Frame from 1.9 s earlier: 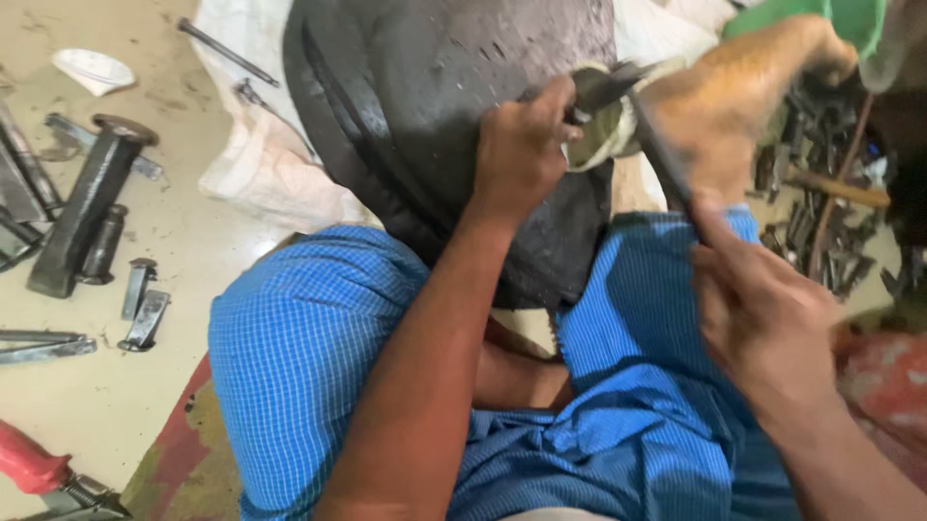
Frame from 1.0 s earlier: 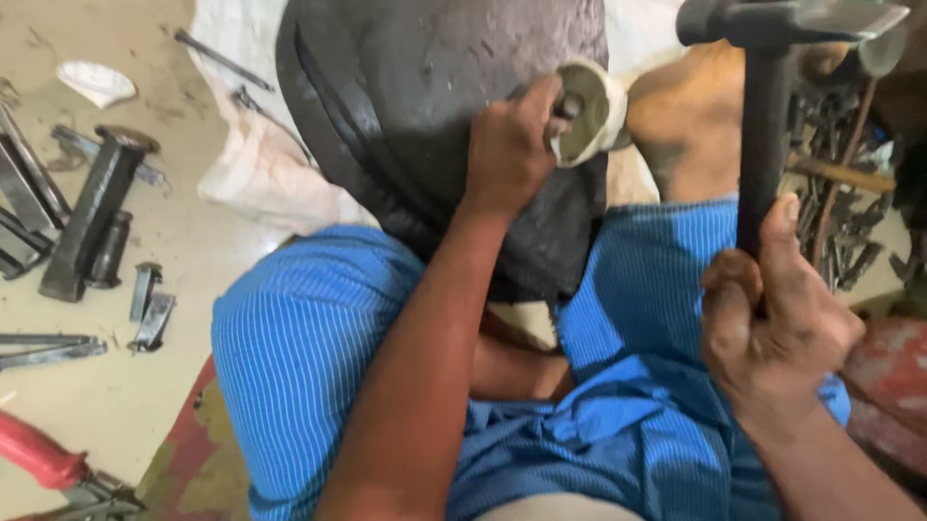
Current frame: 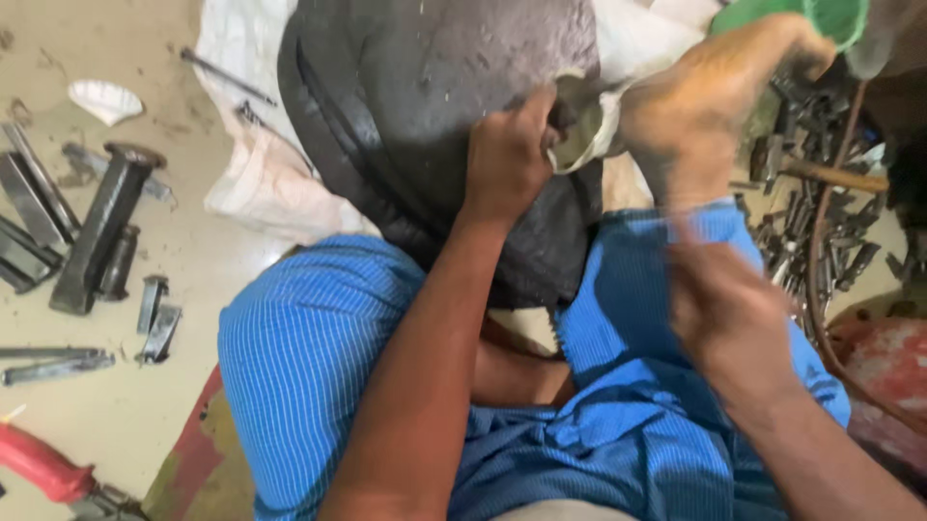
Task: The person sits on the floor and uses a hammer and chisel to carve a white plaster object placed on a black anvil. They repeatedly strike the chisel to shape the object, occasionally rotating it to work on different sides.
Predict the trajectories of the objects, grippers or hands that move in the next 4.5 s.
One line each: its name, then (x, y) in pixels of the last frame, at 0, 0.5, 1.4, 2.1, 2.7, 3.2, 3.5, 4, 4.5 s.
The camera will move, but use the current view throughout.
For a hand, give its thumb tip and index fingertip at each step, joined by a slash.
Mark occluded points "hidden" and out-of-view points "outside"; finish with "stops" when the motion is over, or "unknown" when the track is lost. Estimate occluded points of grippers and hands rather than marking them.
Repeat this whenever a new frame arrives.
dark-handled metal hammer: (645, 166) (692, 154) (679, 160) (640, 162) (698, 228) (556, 348) (531, 385) (501, 381) (520, 435)
white hollow bell-shaped workpiece: (589, 123) (589, 123) (589, 123) (589, 123) (589, 123) (589, 123) (605, 133) (638, 191) (815, 495)
short steel chisel: (556, 116) (566, 108) (556, 126) (553, 129) (529, 89) (412, 155) (351, 190) stops
left hand: (555, 128)/(560, 94) (553, 122)/(562, 101) (558, 117)/(555, 91) (552, 111)/(556, 89) (520, 92)/(508, 65) (432, 131)/(409, 52) (580, 218)/(676, 113) (701, 259)/(650, 176) outside/(873, 479)
right hand: (699, 257)/(704, 214) (701, 264)/(715, 214) (695, 262)/(700, 201) (685, 250)/(686, 193) (704, 339)/(718, 282) (598, 415)/(580, 376) (575, 435)/(549, 408) (544, 435)/(516, 403) (528, 415)/(502, 399)

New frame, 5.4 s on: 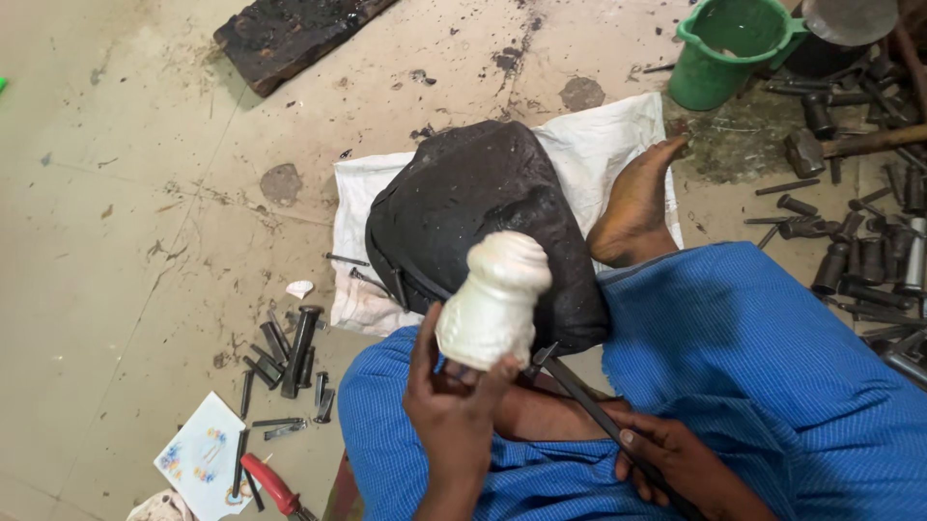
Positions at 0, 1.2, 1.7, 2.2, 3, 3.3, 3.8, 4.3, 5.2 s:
dark-handled metal hammer: (594, 411) (641, 414) (641, 414) (641, 414) (641, 414) (641, 414) (612, 410) (616, 401) (645, 300)
white hollow bell-shaped workpiece: (494, 301) (554, 207) (552, 209) (553, 208) (563, 203) (542, 202) (562, 201) (553, 208) (518, 218)
left hand: (509, 365)/(444, 315) (551, 241)/(533, 194) (558, 242)/(510, 177) (555, 241)/(518, 184) (565, 237)/(530, 181) (548, 233)/(510, 181) (563, 237)/(529, 181) (565, 243)/(525, 188) (414, 373)/(407, 342)
right hand: (619, 434)/(601, 415) (605, 238)/(591, 194) (577, 209)/(544, 172) (579, 216)/(551, 177) (691, 354)/(694, 317) (652, 375)/(648, 347) (621, 482)/(599, 423) (617, 460)/(602, 411) (667, 342)/(654, 327)

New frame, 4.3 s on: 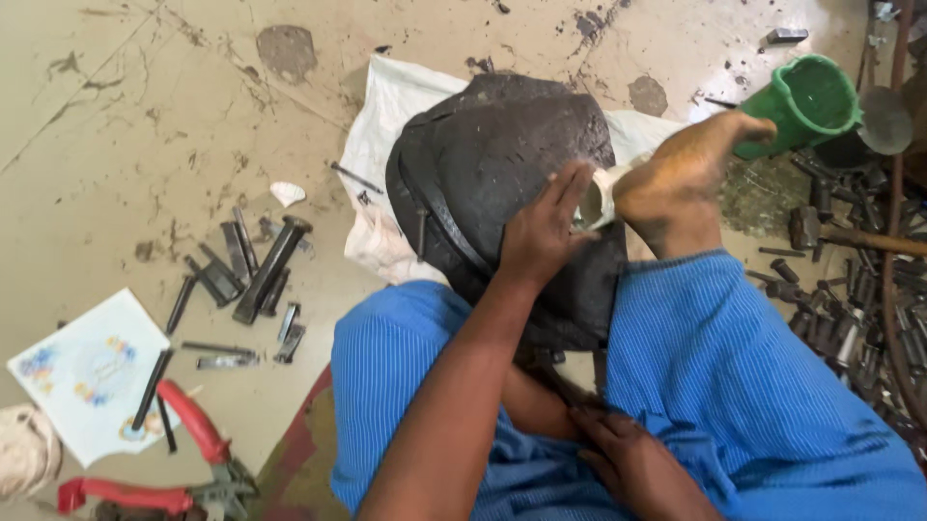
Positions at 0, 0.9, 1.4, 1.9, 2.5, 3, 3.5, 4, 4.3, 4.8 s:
dark-handled metal hammer: (571, 397) (597, 302) (597, 307) (610, 310) (603, 323) (607, 335) (607, 341) (623, 352) (679, 298) (658, 216)
white hollow bell-shaped workpiece: (600, 198) (567, 192) stops
long thin steel chisel: (356, 178) (356, 178) (356, 178) (356, 178) (356, 178) (356, 178) (339, 187) (340, 165) (499, 158) (559, 188)
dark tapered steel punch: (181, 304) (181, 304) (181, 304) (107, 318) (123, 300) (175, 309) stops
left hand: (596, 238)/(588, 168) (438, 350)/(451, 314) outside (95, 325)/(83, 313) (139, 316)/(114, 311) (328, 277)/(324, 281) (315, 174)/(326, 151) (339, 152)/(334, 146) (510, 162)/(498, 136) (561, 186)/(559, 189)
right hand: (584, 459)/(572, 408) (619, 348)/(605, 331) (612, 344)/(600, 337) (617, 339)/(604, 338) (617, 361)/(603, 358) (620, 369)/(602, 368) (618, 375)/(600, 372) (630, 393)/(622, 378) (699, 374)/(703, 333) (677, 298)/(678, 244)

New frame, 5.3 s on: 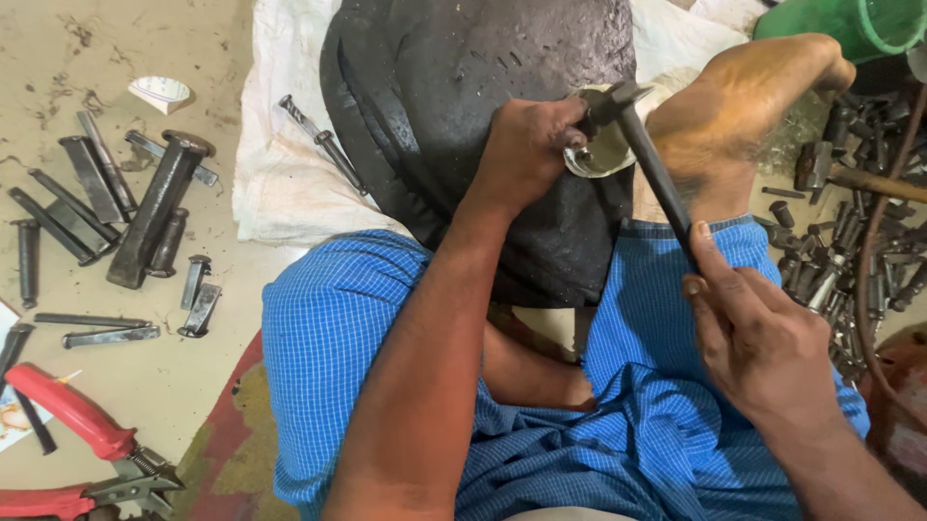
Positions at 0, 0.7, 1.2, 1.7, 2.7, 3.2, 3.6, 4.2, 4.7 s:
dark-handled metal hammer: (655, 174) (709, 159) (663, 173) (657, 172) (831, 153) (676, 171) (664, 185) (758, 182) (744, 173)
long thin steel chisel: (582, 116) (595, 119) (589, 121) (587, 121) (594, 96) (609, 116) (601, 125) (619, 106) (618, 96)
left hand: (597, 134)/(571, 129) (599, 122)/(578, 126) (594, 124)/(583, 124) (594, 122)/(580, 122) (588, 101)/(601, 76) (586, 121)/(589, 124) (592, 123)/(596, 121) (596, 125)/(595, 118) (593, 112)/(594, 108)
right hand: (688, 290)/(698, 227) (713, 276)/(735, 220) (703, 290)/(717, 233) (696, 292)/(704, 237) (784, 264)/(850, 199) (693, 268)/(705, 218) (690, 271)/(701, 222) (701, 267)/(749, 219) (684, 260)/(709, 207)

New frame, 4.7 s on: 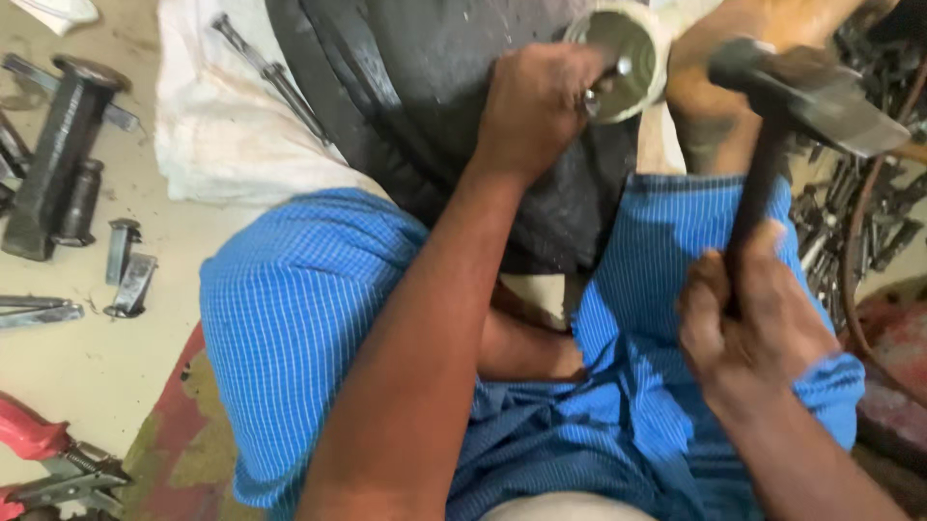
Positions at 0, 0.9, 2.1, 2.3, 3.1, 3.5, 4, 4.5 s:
dark-handled metal hammer: (768, 162) (738, 131) (662, 138) (748, 141) (678, 146) (864, 150) (764, 129) (678, 161)
long thin steel chisel: (617, 68) (610, 74) (583, 84) (601, 72) (596, 86) (609, 81) (599, 86) (589, 104)
left hand: (592, 85)/(594, 81) (584, 77)/(587, 83) (579, 84)/(572, 91) (597, 90)/(595, 69) (606, 90)/(587, 92) (591, 103)/(588, 95) (592, 97)/(580, 90) (596, 91)/(590, 83)
right hand: (693, 255)/(728, 200) (734, 245)/(758, 190) (687, 262)/(699, 199) (742, 267)/(771, 219) (702, 266)/(717, 210) (756, 266)/(797, 198) (729, 243)/(756, 183) (705, 255)/(722, 198)

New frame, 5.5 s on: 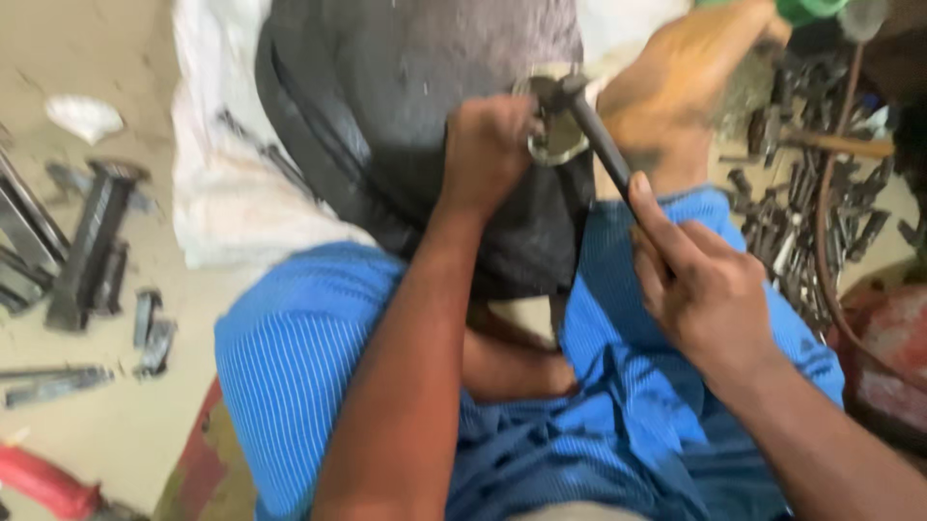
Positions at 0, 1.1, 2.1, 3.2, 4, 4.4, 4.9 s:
dark-handled metal hammer: (604, 152) (623, 161) (678, 179) (624, 188) (673, 172) (594, 191) (597, 167)
long thin steel chisel: (539, 104) (545, 120) (543, 87) (532, 121) (548, 95) (526, 133) (525, 115)
left hand: (547, 115)/(533, 123) (547, 108)/(532, 117) (547, 94)/(544, 65) (508, 129)/(527, 111) (502, 116)/(506, 107) (510, 130)/(527, 107) (519, 123)/(513, 114)
right hand: (650, 261)/(649, 204) (646, 241)/(651, 188) (669, 253)/(695, 211) (623, 260)/(630, 219) (653, 251)/(678, 200) (615, 263)/(625, 217) (620, 250)/(629, 202)

